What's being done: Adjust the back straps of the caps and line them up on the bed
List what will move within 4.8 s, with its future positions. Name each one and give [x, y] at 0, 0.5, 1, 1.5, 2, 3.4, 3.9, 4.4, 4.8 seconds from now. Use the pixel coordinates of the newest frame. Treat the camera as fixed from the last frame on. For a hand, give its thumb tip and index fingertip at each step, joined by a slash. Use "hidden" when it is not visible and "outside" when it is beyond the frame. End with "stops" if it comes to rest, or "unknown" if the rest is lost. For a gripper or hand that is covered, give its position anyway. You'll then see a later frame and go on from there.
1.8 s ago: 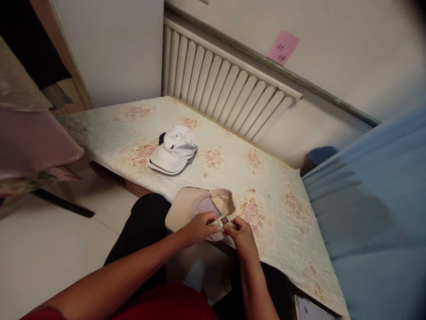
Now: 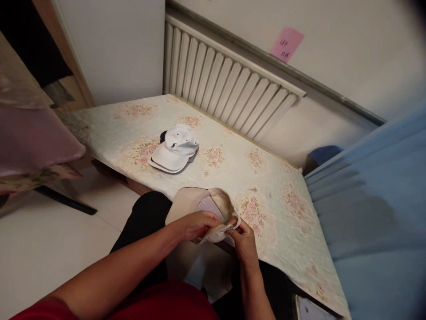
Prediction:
beige baseball cap: [206, 208] [205, 207] [205, 210] [206, 208] [207, 208] [243, 181] [244, 190] [242, 194] [247, 188]
left hand: [221, 227]/[219, 226] [223, 224]/[217, 225] [222, 225]/[222, 231] [223, 219]/[219, 225] [226, 218]/[224, 221] [247, 185]/[244, 168] [236, 181]/[233, 175] [235, 183]/[233, 176] [230, 183]/[228, 174]
right hand: [226, 229]/[228, 228] [225, 228]/[227, 225] [227, 227]/[226, 222] [229, 225]/[228, 219] [236, 216]/[232, 214] [249, 194]/[239, 181] [255, 192]/[251, 181] [251, 191]/[244, 183] [263, 192]/[265, 184]

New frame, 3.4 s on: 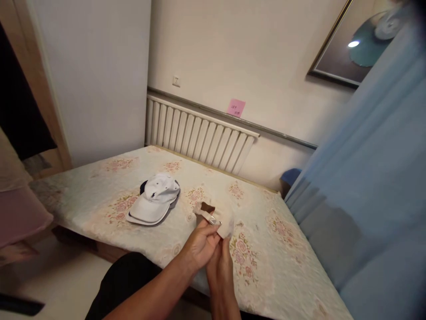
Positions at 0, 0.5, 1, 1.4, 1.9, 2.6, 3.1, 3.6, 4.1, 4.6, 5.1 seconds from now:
beige baseball cap: [218, 221] [221, 231] [221, 235] [225, 228] [221, 231] [220, 233] stops
left hand: [220, 226]/[217, 209] [212, 223]/[209, 218] [213, 225]/[210, 219] [209, 226]/[206, 217] [210, 234]/[206, 223] [208, 238]/[203, 228] [209, 239]/[205, 229] [206, 238]/[203, 227] [203, 235]/[203, 224] [206, 233]/[206, 225] [198, 227]/[203, 223]
right hand: [225, 235]/[217, 223] [231, 230]/[227, 219] [228, 230]/[222, 223] [239, 228]/[241, 219] [223, 233]/[225, 227] [231, 235]/[232, 228] [223, 235]/[225, 227] [241, 237]/[237, 228] [240, 237]/[237, 227] [234, 236]/[235, 225] [229, 231]/[227, 225]

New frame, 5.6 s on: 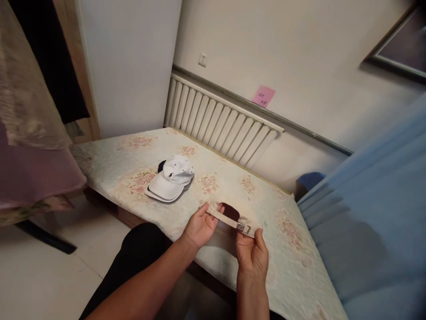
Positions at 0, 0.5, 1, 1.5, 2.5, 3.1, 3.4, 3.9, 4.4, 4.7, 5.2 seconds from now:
beige baseball cap: [234, 217] [233, 215] [234, 217] [234, 217] [234, 218] [236, 218] [236, 219] [236, 219] [237, 220] [241, 224] [244, 232]
left hand: [208, 204]/[212, 201] [215, 208]/[219, 207] [221, 213]/[222, 211] [220, 213]/[221, 211] [220, 215]/[222, 212] [216, 211]/[220, 208] [218, 211]/[223, 209] [219, 213]/[222, 210] [214, 208]/[222, 203] [221, 213]/[226, 205] [233, 224]/[239, 217]
right hand: [259, 224]/[259, 216] [246, 227]/[247, 220] [252, 228]/[252, 221] [247, 230]/[246, 222] [246, 231]/[248, 221] [253, 230]/[251, 222] [255, 230]/[250, 222] [251, 230]/[250, 222] [256, 232]/[257, 225] [261, 234]/[255, 226] [244, 232]/[241, 227]

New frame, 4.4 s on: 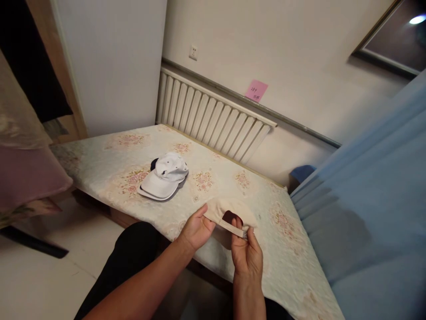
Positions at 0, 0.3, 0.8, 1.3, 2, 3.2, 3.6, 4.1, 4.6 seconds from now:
beige baseball cap: [230, 214] [235, 218] [238, 226] [229, 221] [226, 224] [219, 216] stops
left hand: [208, 204]/[215, 198] [215, 208]/[220, 201] [226, 218]/[233, 211] [214, 209]/[219, 202] [214, 213]/[219, 208] [208, 213]/[210, 200] [209, 216]/[210, 201] [211, 218]/[212, 200] [212, 219]/[214, 201]
right hand: [249, 225]/[251, 218] [254, 227]/[248, 219] [238, 226]/[235, 222] [245, 228]/[248, 218] [238, 225]/[241, 215] [241, 229]/[244, 217] [243, 230]/[247, 219] stops

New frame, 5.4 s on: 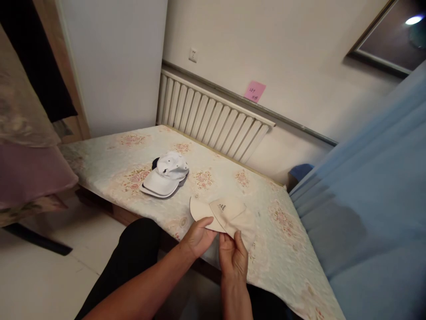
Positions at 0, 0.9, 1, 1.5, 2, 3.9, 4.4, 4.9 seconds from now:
beige baseball cap: [223, 216] [222, 210] [222, 209] [223, 203] [216, 202] [211, 212] stops
left hand: [215, 219]/[218, 202] [216, 213]/[219, 198] [212, 209]/[218, 196] [196, 186]/[214, 189] [197, 186]/[210, 190] [202, 196]/[211, 206] unknown
right hand: [237, 228]/[240, 218] [232, 220]/[235, 214] [232, 218]/[235, 213] [234, 214]/[238, 209] [232, 209]/[231, 204] [228, 215]/[221, 213] unknown

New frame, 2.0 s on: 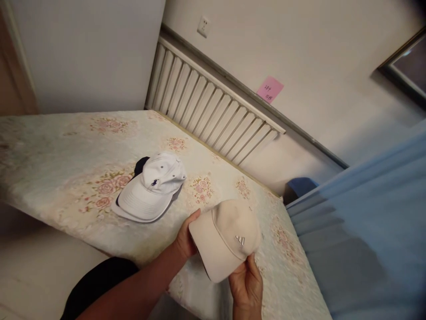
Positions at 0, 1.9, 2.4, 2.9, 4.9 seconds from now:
beige baseball cap: [228, 236] [220, 251] [219, 250] [217, 249] [214, 243]
left hand: [202, 210]/[220, 218] [209, 226]/[219, 240] unknown
right hand: [250, 248]/[247, 239] [245, 259]/[233, 251] unknown

